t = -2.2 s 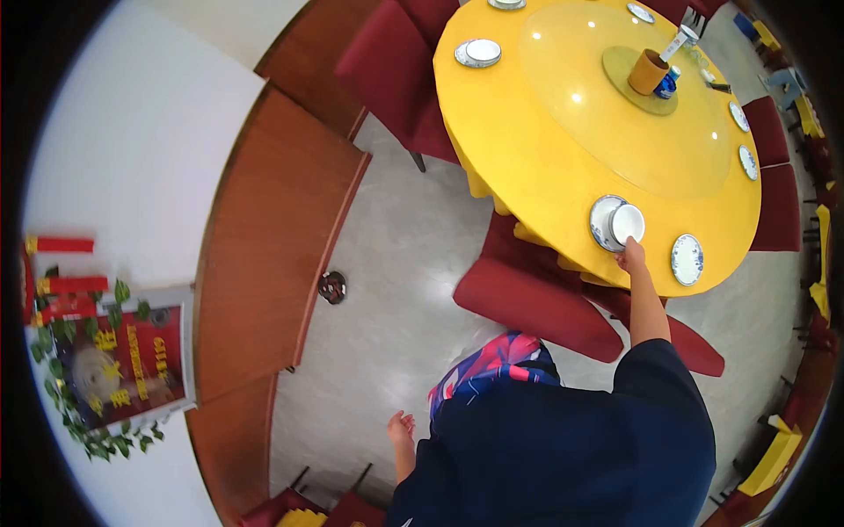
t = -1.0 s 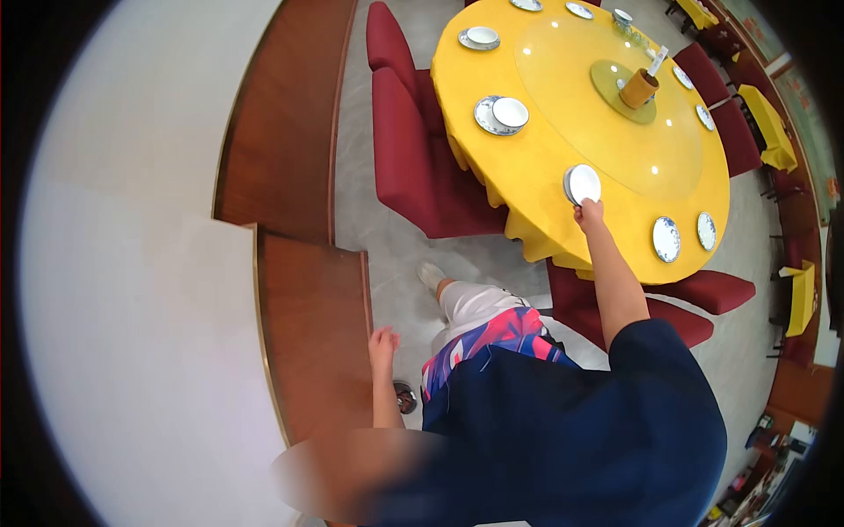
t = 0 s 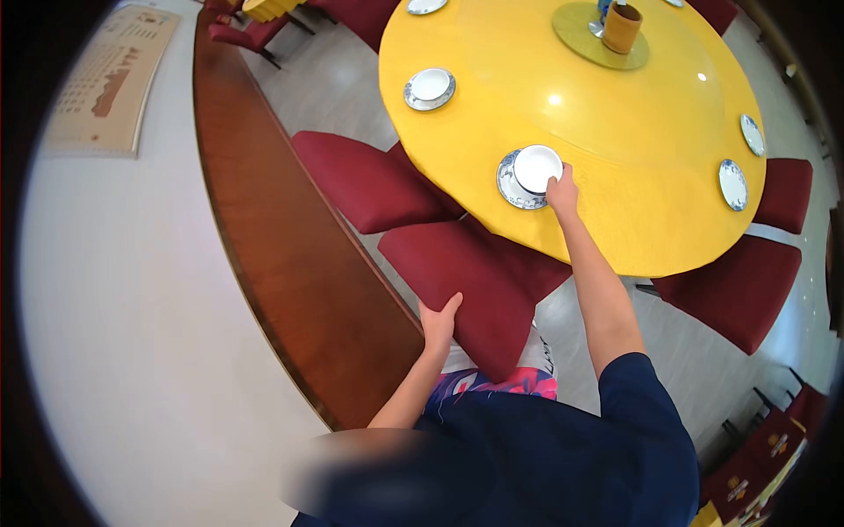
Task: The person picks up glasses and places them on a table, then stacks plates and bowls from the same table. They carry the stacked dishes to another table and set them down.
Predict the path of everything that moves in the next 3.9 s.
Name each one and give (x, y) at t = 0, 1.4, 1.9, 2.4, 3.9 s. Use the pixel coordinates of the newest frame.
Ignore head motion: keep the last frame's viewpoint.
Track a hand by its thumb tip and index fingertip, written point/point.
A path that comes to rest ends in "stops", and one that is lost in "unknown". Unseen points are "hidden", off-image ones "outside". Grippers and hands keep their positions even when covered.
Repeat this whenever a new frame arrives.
stack of white bowls with blue rims: (537, 167) (454, 89) (436, 81) (444, 92) (414, 6)
left hand: (458, 295)/(436, 284) (278, 213)/(286, 213) (270, 231)/(275, 234) (252, 155)/(256, 157) (284, 52)/(287, 57)
right hand: (554, 177)/(563, 164) (451, 98)/(458, 95) (436, 87)/(448, 85) (437, 99)/(448, 103) (407, 5)/(419, 9)

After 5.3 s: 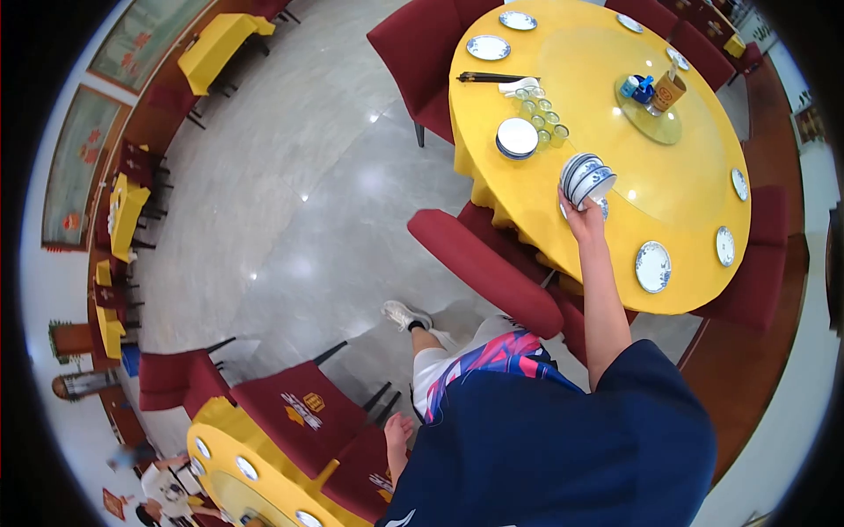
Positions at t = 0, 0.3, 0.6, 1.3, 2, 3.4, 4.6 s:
stack of white bowls with blue rims: (587, 179) (522, 139) (478, 112) (489, 99) (495, 98) stops
left hand: (397, 416)/(400, 411) (345, 378)/(351, 379) (293, 328)/(299, 332) (295, 206)/(298, 203) (325, 90)/(328, 95) (341, 124)/(343, 130) (346, 149)/(346, 153)
right hand: (580, 192)/(578, 181) (517, 151)/(517, 142) (475, 117)/(481, 113) (485, 103)/(495, 111) (492, 107)/(504, 120) (438, 184)/(453, 187) (418, 189)/(419, 194)

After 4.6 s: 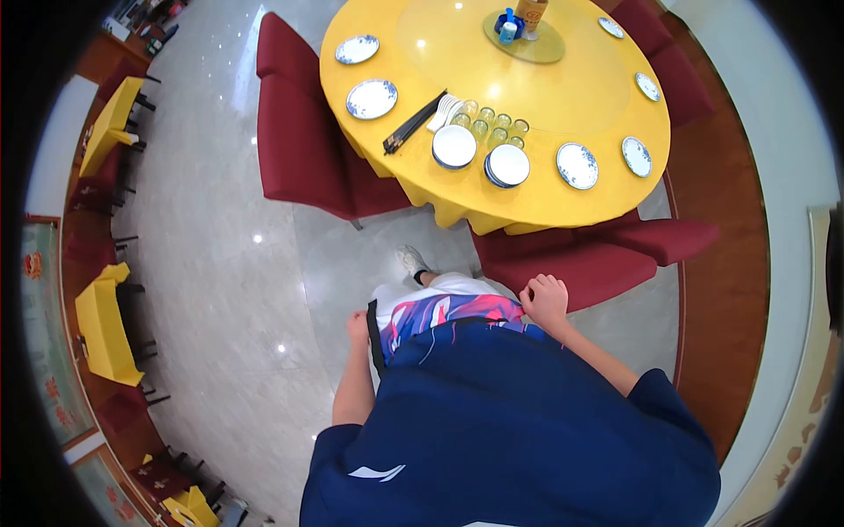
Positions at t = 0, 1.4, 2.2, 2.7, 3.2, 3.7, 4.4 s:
blue-and-white floral plate: (576, 166) (576, 166) (583, 165) (495, 94) (382, 98) stops
left hand: (365, 310)/(365, 312) (367, 273)/(371, 277) (357, 246)/(357, 241) (294, 291)/(296, 287) (272, 338)/(276, 334) (206, 274)/(210, 273) (197, 212)/(201, 211)
right hand: (527, 291)/(533, 293) (582, 193)/(569, 203) (586, 183)/(581, 185) (502, 117)/(495, 123) (388, 108)/(386, 116) (393, 105)/(389, 114) (390, 106)/(402, 107)

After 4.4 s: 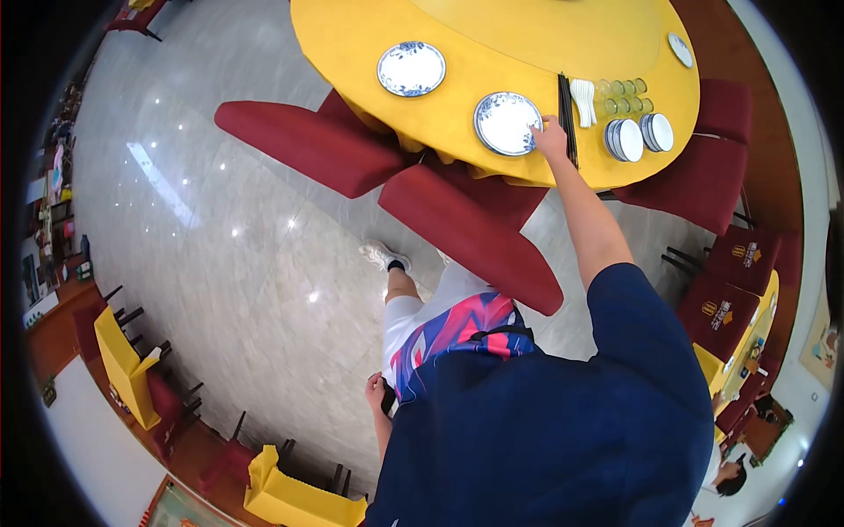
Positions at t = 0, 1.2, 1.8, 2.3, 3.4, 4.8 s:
blue-and-white floral plate: (508, 123) (454, 89) (430, 69) (427, 76) (383, 47) outside
left hand: (380, 378)/(381, 372) (234, 241)/(237, 236) (227, 248)/(230, 244) (191, 221)/(195, 217) (193, 128)/(197, 125) outside
right hand: (534, 127)/(544, 121) (474, 98)/(485, 97) (451, 62)/(458, 56) (449, 69)/(459, 62) (384, 61)/(391, 62) outside

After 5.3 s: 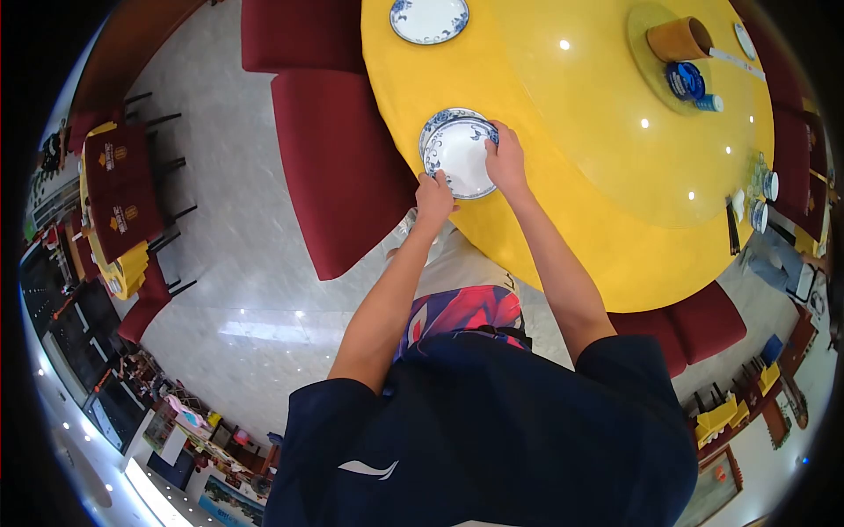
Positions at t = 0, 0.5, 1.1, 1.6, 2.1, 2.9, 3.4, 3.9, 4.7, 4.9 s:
blue-and-white floral plate: (462, 158) (452, 145) (456, 145) (455, 141) (448, 148) (432, 77) (421, 24) (426, 23) (428, 28) (431, 31)
left hand: (442, 169)/(437, 180) (437, 163)/(424, 171) (438, 157)/(424, 163) (427, 143)/(412, 136) (423, 133)/(417, 126) (424, 44)/(432, 31) outside outside (441, 5)/(459, 2) (442, 6)/(456, 4)
right hand: (489, 140)/(492, 122) (478, 127)/(482, 112) (481, 128)/(487, 110) (482, 136)/(494, 131) (474, 156)/(489, 160) (441, 104)/(447, 111) (413, 55)/(420, 68) (415, 47)/(417, 63) (415, 53)/(424, 70) (427, 58)/(426, 68)

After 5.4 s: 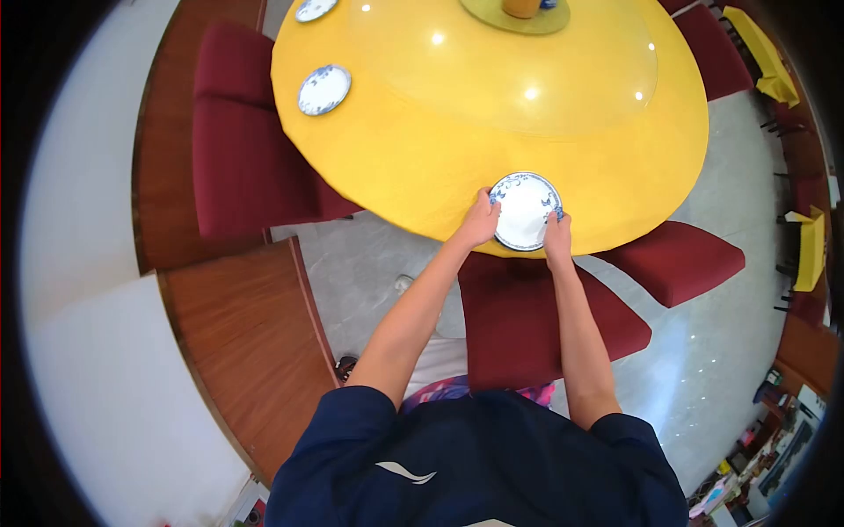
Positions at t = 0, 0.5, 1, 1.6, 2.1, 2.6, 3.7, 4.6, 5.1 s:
blue-and-white floral plate: (524, 211) (358, 230) (336, 166) (320, 95) (320, 97) (322, 96) (322, 103) (307, 88) (277, 34)
left hand: (498, 200)/(487, 189) (332, 238)/(327, 228) (314, 175)/(314, 171) (303, 101)/(301, 103) (303, 104)/(301, 105) (307, 103)/(306, 106) (310, 105)/(315, 99) (299, 79)/(311, 73) (273, 22)/(291, 16)
right hand: (552, 210)/(554, 210) (379, 214)/(391, 207) (354, 146)/(366, 139) (338, 75)/(349, 73) (337, 80)/(348, 77) (339, 81)/(348, 75) (333, 95)/(345, 97) (312, 95)/(322, 95) (276, 42)/(285, 41)

